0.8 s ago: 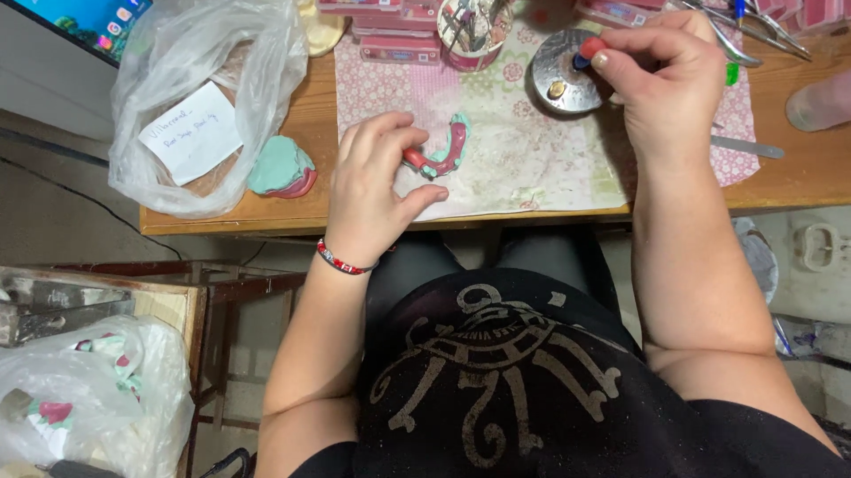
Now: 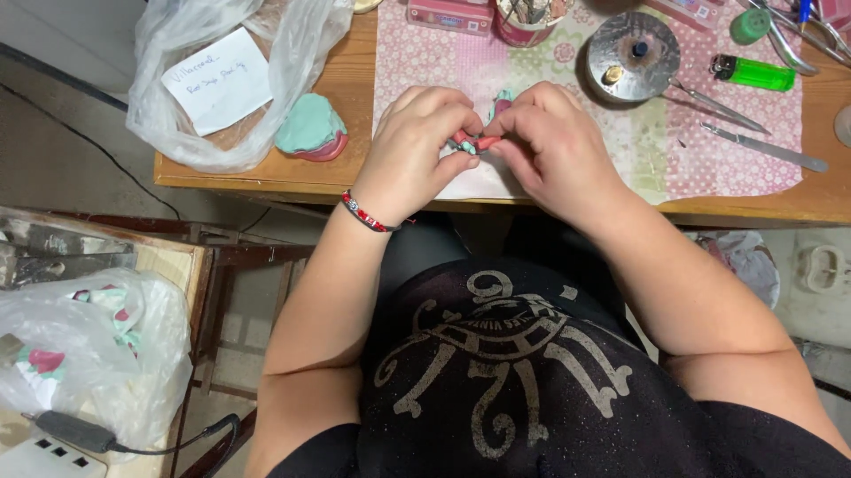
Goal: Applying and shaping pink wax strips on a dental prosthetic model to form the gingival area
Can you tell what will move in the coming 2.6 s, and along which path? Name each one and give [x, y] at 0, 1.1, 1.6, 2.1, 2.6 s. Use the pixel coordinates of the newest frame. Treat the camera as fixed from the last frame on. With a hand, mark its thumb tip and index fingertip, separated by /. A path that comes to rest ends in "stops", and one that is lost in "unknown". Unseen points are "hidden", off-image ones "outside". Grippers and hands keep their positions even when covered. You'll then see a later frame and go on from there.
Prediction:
left hand: [477, 162]/[472, 133] [473, 155]/[476, 130] [469, 157]/[470, 115] [467, 154]/[493, 85] [464, 152]/[493, 84]
right hand: [489, 142]/[492, 134] [482, 142]/[490, 137] [486, 154]/[478, 133] [473, 153]/[487, 138] [473, 150]/[486, 135]

